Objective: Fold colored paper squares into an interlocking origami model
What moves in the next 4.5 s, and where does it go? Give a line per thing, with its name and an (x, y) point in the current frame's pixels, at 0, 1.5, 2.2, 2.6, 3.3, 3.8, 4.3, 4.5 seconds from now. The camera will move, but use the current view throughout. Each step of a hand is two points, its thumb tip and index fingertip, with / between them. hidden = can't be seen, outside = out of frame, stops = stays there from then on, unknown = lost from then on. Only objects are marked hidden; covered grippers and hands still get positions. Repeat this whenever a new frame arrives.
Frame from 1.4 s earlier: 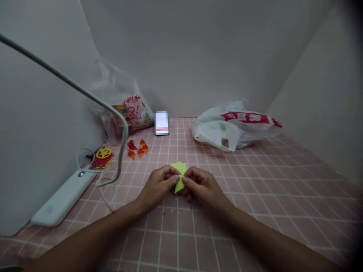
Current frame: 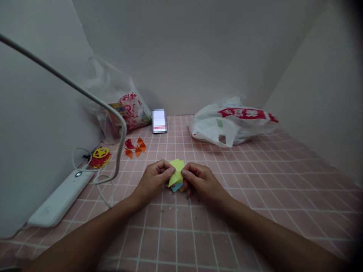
left hand: (177, 169)/(173, 174) (178, 167)/(173, 172) (180, 173)/(175, 177) (178, 170)/(173, 175) (183, 176)/(177, 181) (179, 170)/(174, 176) stops

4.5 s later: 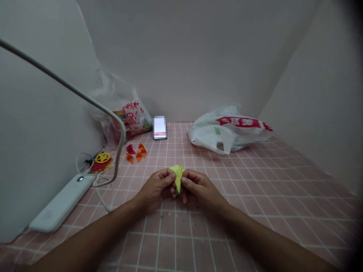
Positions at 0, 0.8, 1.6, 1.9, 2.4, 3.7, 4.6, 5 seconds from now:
yellow folded origami paper: (178, 179) (178, 178) (178, 178) (180, 179) (183, 180) (181, 184) (185, 189) (183, 186)
left hand: (178, 174)/(174, 182) (178, 175)/(174, 184) (179, 175)/(175, 183) (179, 176)/(174, 182) (180, 179)/(178, 181) (175, 188)/(179, 184) (177, 193)/(178, 196) (179, 177)/(179, 185)
right hand: (179, 178)/(180, 185) (178, 181)/(180, 186) (179, 182)/(180, 186) (180, 183)/(180, 184) (184, 183)/(182, 185) (187, 188)/(185, 189) (192, 191)/(186, 185) (185, 185)/(179, 183)

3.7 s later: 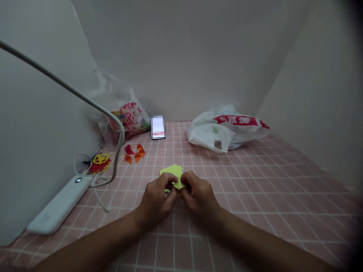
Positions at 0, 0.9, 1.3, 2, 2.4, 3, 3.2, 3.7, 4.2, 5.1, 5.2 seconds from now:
yellow folded origami paper: (179, 183) (183, 188) (180, 185) (179, 188) (177, 185) (177, 180) (177, 178) (177, 172) (177, 172) stops
left hand: (173, 188)/(177, 183) (174, 192)/(176, 195) (176, 176)/(177, 184) (178, 178)/(174, 186) (176, 176)/(173, 183) (174, 174)/(172, 180) (173, 173)/(170, 179) (172, 173)/(170, 174) (174, 177)/(172, 168) (173, 178)/(172, 180) (173, 178)/(172, 179)
right hand: (185, 187)/(183, 188) (189, 190)/(183, 184) (182, 185)/(177, 182) (182, 185)/(177, 181) (182, 184)/(177, 175) (181, 180)/(180, 171) (181, 177)/(182, 170) (175, 180)/(178, 179) (178, 179)/(178, 181) (181, 174)/(181, 177) (180, 174)/(180, 178)

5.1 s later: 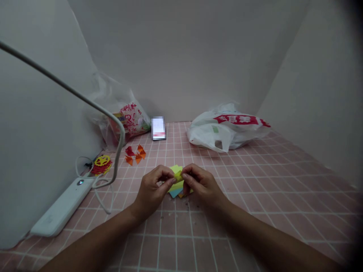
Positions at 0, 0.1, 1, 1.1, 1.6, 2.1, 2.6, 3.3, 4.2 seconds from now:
yellow folded origami paper: (178, 176) (178, 176) (177, 183) (177, 184) (178, 185) (178, 186) (174, 183) (177, 184) (176, 181)
right hand: (182, 175)/(182, 178) (181, 175)/(181, 179) (180, 182)/(180, 186) (180, 182)/(181, 187) (178, 182)/(183, 185) (176, 183)/(183, 184) (175, 189)/(177, 185) (177, 181)/(182, 186) (177, 180)/(182, 183)

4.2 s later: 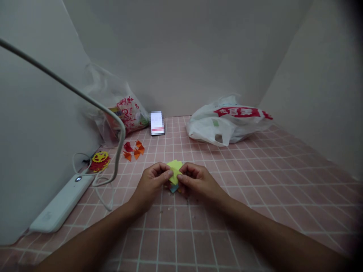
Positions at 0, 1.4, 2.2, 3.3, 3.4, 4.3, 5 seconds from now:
left hand: (174, 171)/(172, 174) (174, 171)/(173, 172) (177, 174)/(175, 175) (178, 176)/(177, 177) (178, 176)/(175, 171) (182, 178)/(179, 187) (176, 170)/(176, 176)
right hand: (176, 175)/(181, 178) (179, 173)/(182, 175) (179, 172)/(181, 176) (179, 174)/(183, 178) (181, 170)/(185, 175) (180, 172)/(186, 175) (182, 169)/(187, 173)

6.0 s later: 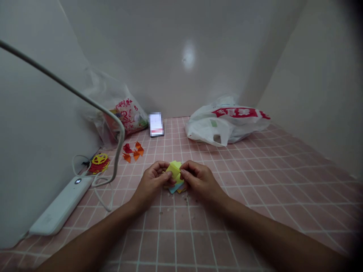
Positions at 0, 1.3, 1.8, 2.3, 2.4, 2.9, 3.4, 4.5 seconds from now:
left hand: (175, 172)/(171, 169) (173, 170)/(174, 169) (175, 173)/(177, 173) (175, 173)/(176, 173) (175, 173)/(175, 175) (172, 172)/(172, 175) (172, 173)/(174, 174) (172, 172)/(170, 180)
right hand: (180, 171)/(181, 177) (178, 173)/(179, 173) (176, 175)/(172, 174) (177, 175)/(173, 178) (176, 176)/(173, 179) (175, 176)/(180, 175) (174, 175)/(177, 175) (175, 178)/(180, 183)

